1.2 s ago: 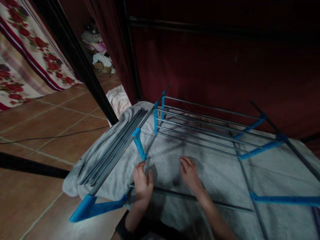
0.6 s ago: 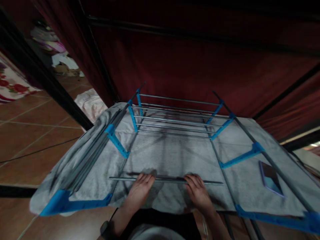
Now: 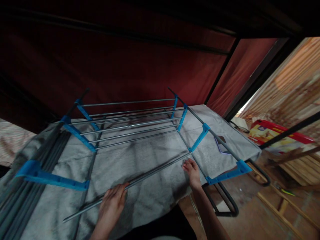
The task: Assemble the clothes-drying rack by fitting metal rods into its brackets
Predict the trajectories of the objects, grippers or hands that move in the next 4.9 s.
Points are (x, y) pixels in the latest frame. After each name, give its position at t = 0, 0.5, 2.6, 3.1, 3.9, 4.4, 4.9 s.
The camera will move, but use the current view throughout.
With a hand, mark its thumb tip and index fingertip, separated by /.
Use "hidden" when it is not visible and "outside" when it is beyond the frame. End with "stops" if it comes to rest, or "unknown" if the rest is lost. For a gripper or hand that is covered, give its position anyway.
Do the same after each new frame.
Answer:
gray metal rod: (138, 179) (139, 177) (153, 173) (150, 174) (151, 168) (149, 129) (168, 159)
left hand: (124, 190)/(129, 185) (128, 185)/(133, 181) (109, 179)/(107, 186) (114, 177)/(111, 183) (135, 166)/(136, 168) (149, 159)/(149, 153) (147, 176)/(156, 165)
right hand: (186, 160)/(188, 160) (184, 153)/(186, 158) unknown

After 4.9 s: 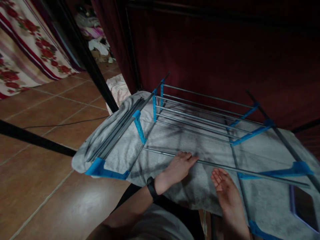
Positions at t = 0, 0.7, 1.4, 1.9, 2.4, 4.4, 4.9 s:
gray metal rod: (215, 165) (188, 162) (189, 163) (179, 160) (180, 160) (188, 162) (188, 162)
left hand: (187, 164)/(198, 161) (179, 165)/(188, 162) (178, 167)/(188, 163) (166, 160)/(175, 157) (168, 159)/(175, 158) (146, 153)/(148, 148) (148, 148)/(142, 147)

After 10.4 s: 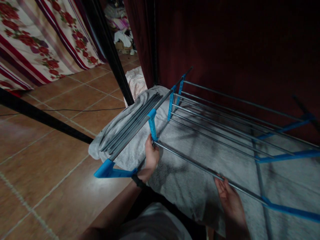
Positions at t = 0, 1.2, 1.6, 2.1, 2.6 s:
right hand: (224, 179)/(222, 180) (188, 157)/(184, 156) (161, 148)/(157, 145) stops

